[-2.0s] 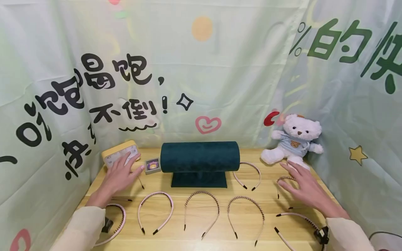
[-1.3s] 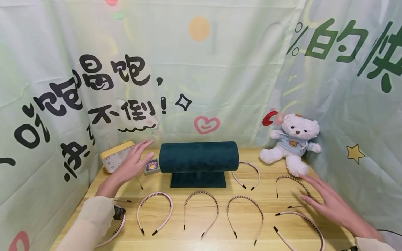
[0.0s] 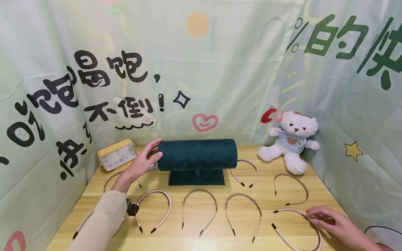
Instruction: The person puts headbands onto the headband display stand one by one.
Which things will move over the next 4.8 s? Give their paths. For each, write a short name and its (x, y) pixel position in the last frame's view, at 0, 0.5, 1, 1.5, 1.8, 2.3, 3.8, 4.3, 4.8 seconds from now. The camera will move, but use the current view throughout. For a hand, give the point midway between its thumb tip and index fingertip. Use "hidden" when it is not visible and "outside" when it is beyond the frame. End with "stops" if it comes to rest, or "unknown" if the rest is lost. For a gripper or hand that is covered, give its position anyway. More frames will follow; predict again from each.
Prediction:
thick pink braided headband: (298, 229) (299, 229) (299, 228) (300, 227) (301, 226) (299, 223) (293, 208) (292, 206) (289, 201)
right hand: (315, 219) (312, 220) (311, 218) (312, 216) (313, 214) (314, 212) (313, 204) (311, 201) (308, 196)

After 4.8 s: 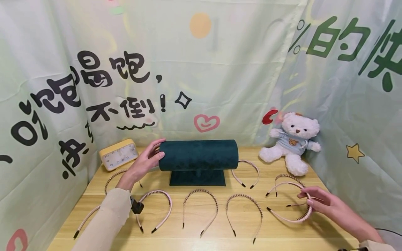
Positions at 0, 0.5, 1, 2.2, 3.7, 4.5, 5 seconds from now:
thick pink braided headband: (290, 202) (284, 196) (283, 187) (271, 167) (248, 155) (238, 155) (238, 155)
right hand: (309, 197) (300, 190) (296, 179) (278, 159) (254, 144) (242, 143) (239, 143)

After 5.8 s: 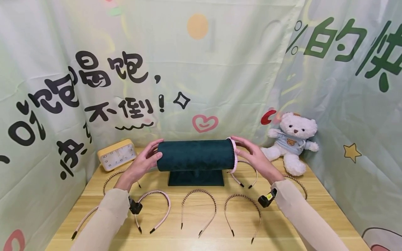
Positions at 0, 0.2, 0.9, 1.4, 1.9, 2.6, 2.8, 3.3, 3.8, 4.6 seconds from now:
thick pink braided headband: (234, 155) (233, 156) (226, 156) (219, 156) (214, 156) (210, 156) (208, 157) (204, 157) (204, 157) (197, 157)
right hand: (237, 144) (236, 144) (229, 144) (222, 144) (217, 145) (212, 145) (210, 146) (206, 146) (207, 147) (200, 148)

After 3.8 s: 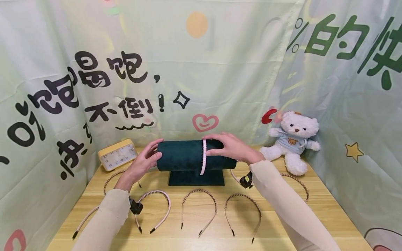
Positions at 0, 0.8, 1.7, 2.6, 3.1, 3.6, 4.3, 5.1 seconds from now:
thick pink braided headband: (204, 157) (197, 157) (192, 157) stops
right hand: (207, 147) (199, 148) (195, 148) (246, 147) (258, 162) (255, 184) (252, 196) (250, 199)

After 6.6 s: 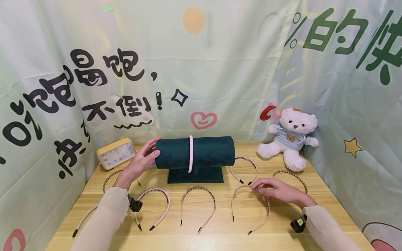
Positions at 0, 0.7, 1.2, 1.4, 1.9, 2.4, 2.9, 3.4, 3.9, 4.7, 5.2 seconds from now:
thin pink and black striped headband: (251, 207) (250, 199) (252, 183) (252, 176) (250, 160) (242, 152) (234, 150) (232, 151) (231, 152) (222, 152) (214, 153)
right hand: (260, 191) (264, 185) (264, 173) (264, 168) (260, 154) (250, 145) (240, 142) (235, 141) (236, 143) (224, 143) (217, 143)

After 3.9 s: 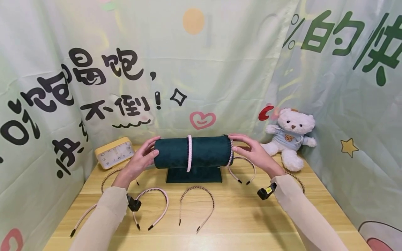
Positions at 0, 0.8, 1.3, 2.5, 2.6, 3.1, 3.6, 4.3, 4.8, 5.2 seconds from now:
thin pink and black striped headband: (230, 151) (220, 152) (213, 153) (200, 154) (199, 154) stops
right hand: (234, 143) (223, 143) (216, 143) (202, 145) (200, 145) (198, 144) (199, 144) (224, 140) (251, 145) (271, 153)

